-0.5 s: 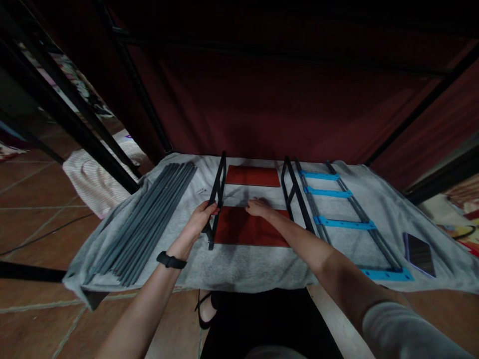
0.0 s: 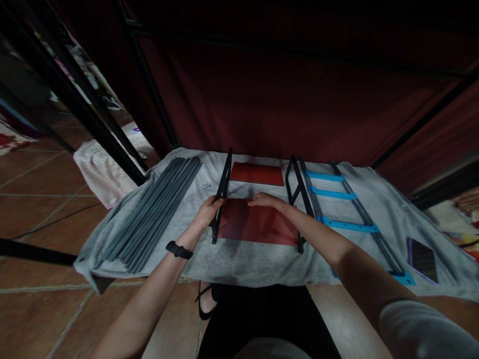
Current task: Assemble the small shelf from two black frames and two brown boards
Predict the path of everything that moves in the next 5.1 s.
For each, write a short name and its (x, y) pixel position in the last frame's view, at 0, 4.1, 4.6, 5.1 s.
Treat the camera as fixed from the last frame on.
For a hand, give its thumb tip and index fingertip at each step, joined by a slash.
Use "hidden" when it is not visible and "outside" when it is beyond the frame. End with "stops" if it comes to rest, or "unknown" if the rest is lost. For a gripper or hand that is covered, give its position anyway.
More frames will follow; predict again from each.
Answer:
large brown board: (258, 222) (265, 234) stops
black metal side frame: (222, 193) hidden (227, 192) (231, 189)
right hand: (250, 205)/(255, 208) (303, 231)/(301, 230) (315, 220)/(305, 216) (340, 221)/(318, 212)

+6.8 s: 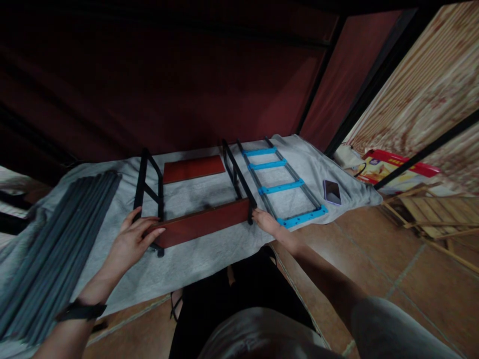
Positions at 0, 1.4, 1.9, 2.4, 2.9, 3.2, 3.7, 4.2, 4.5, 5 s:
black metal side frame: (150, 193) (150, 195) (149, 194) (149, 193) (149, 195) (147, 205) stops
left hand: (162, 232)/(160, 227) (162, 235)/(162, 229) (161, 233)/(163, 227) (161, 232)/(162, 225) (162, 233)/(164, 226) (117, 225)/(129, 212) (123, 235)/(152, 230) (147, 259)/(153, 253) (155, 257)/(161, 253) (148, 258)/(153, 257)
right hand: (253, 217)/(249, 218) (254, 217)/(249, 216) (254, 218)/(250, 217) (254, 217)/(248, 216) (245, 201)/(240, 193) (237, 209)/(230, 207) (238, 210)/(231, 209) (238, 212)/(233, 209) stops

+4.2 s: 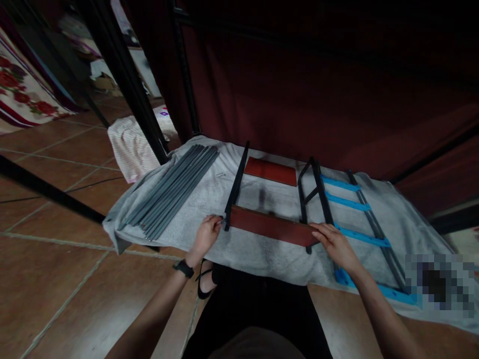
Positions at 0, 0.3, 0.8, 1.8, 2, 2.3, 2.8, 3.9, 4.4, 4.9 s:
left hand: (219, 224)/(223, 222) (222, 226)/(227, 225) (219, 224)/(221, 225) (218, 202)/(221, 203) (218, 204)/(220, 204) (222, 203)/(222, 204) (232, 212)/(225, 198) (226, 212)/(227, 199) (224, 207)/(227, 199) (223, 205)/(228, 206)

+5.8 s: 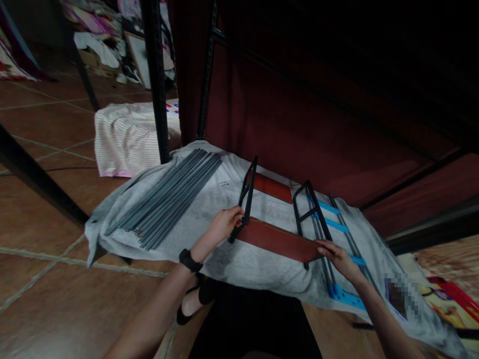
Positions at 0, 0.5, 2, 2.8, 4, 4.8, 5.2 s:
black metal side frame: (309, 215) (312, 215) (322, 217) stops
left hand: (241, 216)/(244, 220) (243, 216)/(242, 220) (250, 217)/(240, 215) (247, 211)/(240, 215) (251, 216)/(241, 216) (250, 214)/(241, 217) (243, 216)/(239, 217)

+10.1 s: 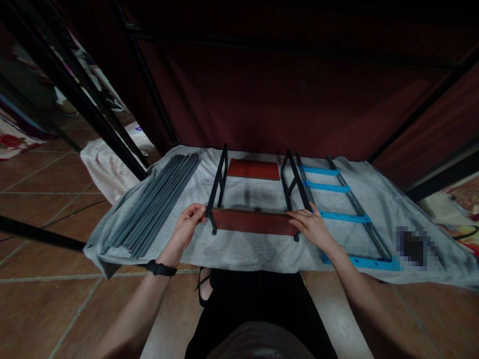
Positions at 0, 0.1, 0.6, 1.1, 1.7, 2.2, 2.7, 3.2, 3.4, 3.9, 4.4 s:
small silver screw: hidden hidden hidden hidden hidden (194, 220) (243, 248) (305, 257) (321, 242) (329, 226) (319, 214)
left hand: (207, 208)/(206, 210) (205, 206)/(205, 213) (207, 209)/(206, 211) (208, 210)/(205, 212) (182, 224)/(182, 224) (194, 226)/(196, 226) (246, 255)/(241, 258) (306, 263)/(298, 264) (305, 244)/(301, 243) (318, 225)/(316, 211) (315, 224)/(313, 211)
right hand: (291, 220)/(284, 215) (291, 220)/(284, 215) (292, 220)/(284, 215) (292, 221)/(284, 215) (300, 218)/(295, 204) (315, 238)/(307, 228) (265, 268)/(255, 256) (307, 261)/(296, 259) (328, 246)/(316, 243) (333, 224)/(330, 226) (325, 214)/(321, 215)

